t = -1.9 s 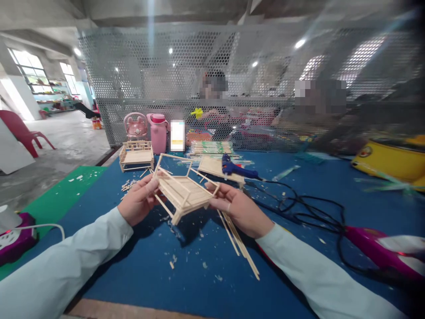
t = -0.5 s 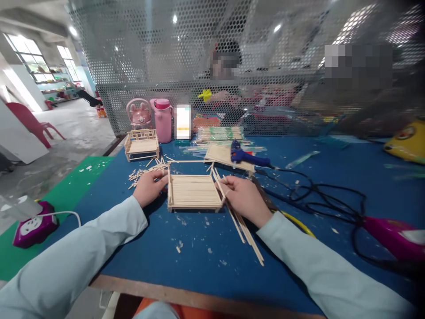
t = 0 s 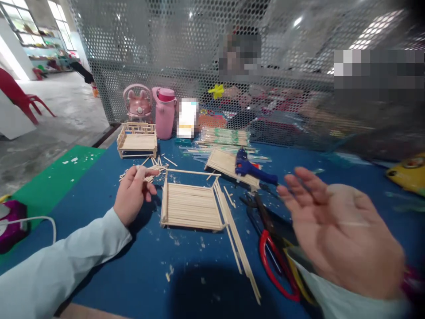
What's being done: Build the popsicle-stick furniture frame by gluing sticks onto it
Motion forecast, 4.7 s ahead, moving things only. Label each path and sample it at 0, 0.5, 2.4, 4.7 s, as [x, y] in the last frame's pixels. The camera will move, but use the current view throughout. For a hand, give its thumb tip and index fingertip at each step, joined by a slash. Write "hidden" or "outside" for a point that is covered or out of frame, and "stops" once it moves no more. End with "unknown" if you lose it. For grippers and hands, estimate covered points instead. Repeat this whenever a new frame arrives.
wooden stick furniture frame with open rails: [191, 205] [191, 205] [196, 209] [200, 216]
left hand: [147, 167]/[149, 175] [160, 176]/[160, 176] [176, 196]/[172, 190] [144, 239]/[131, 239]

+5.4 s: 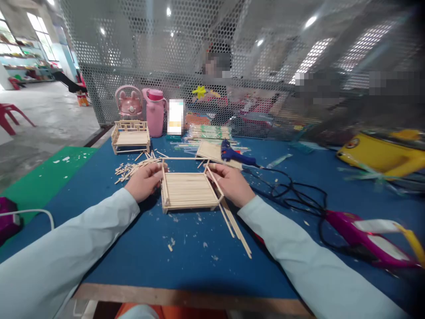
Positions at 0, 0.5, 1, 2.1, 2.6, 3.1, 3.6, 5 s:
wooden stick furniture frame with open rails: [190, 190] [193, 190] [209, 195] [187, 164] [171, 147] [175, 153] [179, 160] [181, 187]
left hand: [168, 174]/[170, 171] [169, 165]/[169, 174] [181, 175]/[182, 181] [170, 164]/[171, 165] [162, 162]/[164, 159] [157, 152]/[158, 152] [157, 152]/[155, 156] [161, 172]/[161, 165]
right hand: [204, 173]/[200, 171] [207, 169]/[204, 172] [210, 182]/[205, 180] [203, 186]/[198, 198] [251, 307]/[257, 305] unknown

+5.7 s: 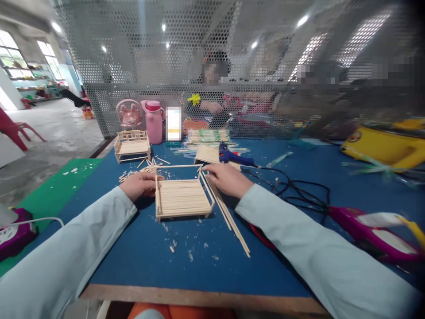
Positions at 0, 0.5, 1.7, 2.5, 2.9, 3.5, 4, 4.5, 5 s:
left hand: [165, 187]/[165, 181] [169, 182]/[168, 181] [168, 187]/[171, 181] [172, 185]/[173, 182] [173, 185]/[174, 182] [173, 186]/[174, 183] [175, 188]/[175, 184] [178, 187]/[176, 185] [174, 191]/[175, 184]
right hand: [209, 176]/[203, 175] [199, 165]/[197, 169] [170, 176]/[173, 177] [178, 175]/[173, 175] [175, 175]/[174, 175] [171, 177]/[170, 179] [172, 177]/[170, 179] [172, 179]/[171, 181] [171, 179]/[170, 185]

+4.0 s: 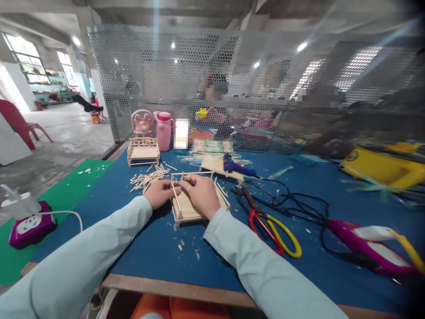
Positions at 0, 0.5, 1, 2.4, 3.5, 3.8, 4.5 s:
short wooden stick: [177, 184] [177, 185] [176, 186] [176, 183] [183, 176] [180, 175] [185, 202]
left hand: [184, 193]/[183, 189] [187, 192]/[183, 190] [184, 194]/[183, 189] [184, 189]/[181, 187] [182, 178]/[185, 174] [180, 177]/[182, 175] [192, 203]/[195, 204]
right hand: [181, 182]/[179, 184] [181, 184]/[180, 186] [180, 184]/[179, 190] [180, 182]/[180, 188] [185, 178]/[180, 179] [181, 180]/[177, 179] [267, 233]/[262, 224]

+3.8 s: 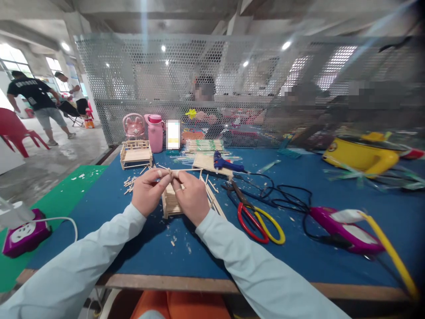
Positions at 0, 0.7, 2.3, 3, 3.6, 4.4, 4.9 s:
blue-handled cutting pliers: [234, 195] [240, 199] [253, 179] [252, 211] [266, 212] [214, 173] [224, 162]
short wooden stick: [169, 174] [174, 199] [235, 229] [190, 203] [192, 189] [150, 175] [204, 186]
left hand: [169, 176]/[171, 174] [180, 199]/[183, 200] [240, 233]/[234, 238] [195, 208]/[189, 215] [202, 197]/[195, 196] [154, 175]/[153, 180] [204, 195]/[198, 184]
right hand: [170, 178]/[166, 178] [253, 223]/[249, 216] [255, 202]/[253, 219] [251, 225]/[252, 202] [267, 219]/[265, 199] [208, 189]/[207, 177] [210, 173]/[208, 166]

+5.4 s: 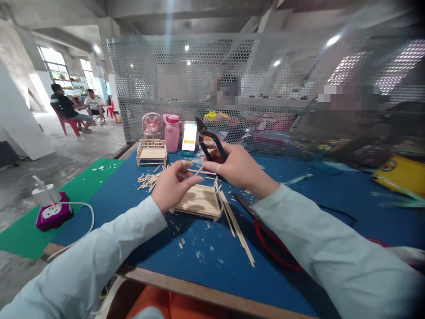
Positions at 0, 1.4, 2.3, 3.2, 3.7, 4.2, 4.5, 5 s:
blue-handled cutting pliers: [209, 144] [182, 158] [190, 157] [183, 159] stops
short wooden stick: [199, 171] [186, 174] stops
left hand: [196, 175]/[191, 164] [191, 184]/[188, 174] [190, 185]/[187, 174] [190, 184]/[189, 173] [191, 185]/[189, 173] [191, 185]/[189, 181] [189, 186]/[189, 184] [190, 184]/[190, 186]
right hand: [203, 164]/[202, 157] [188, 167]/[178, 161] [191, 166]/[186, 158] [188, 168]/[180, 161] stops

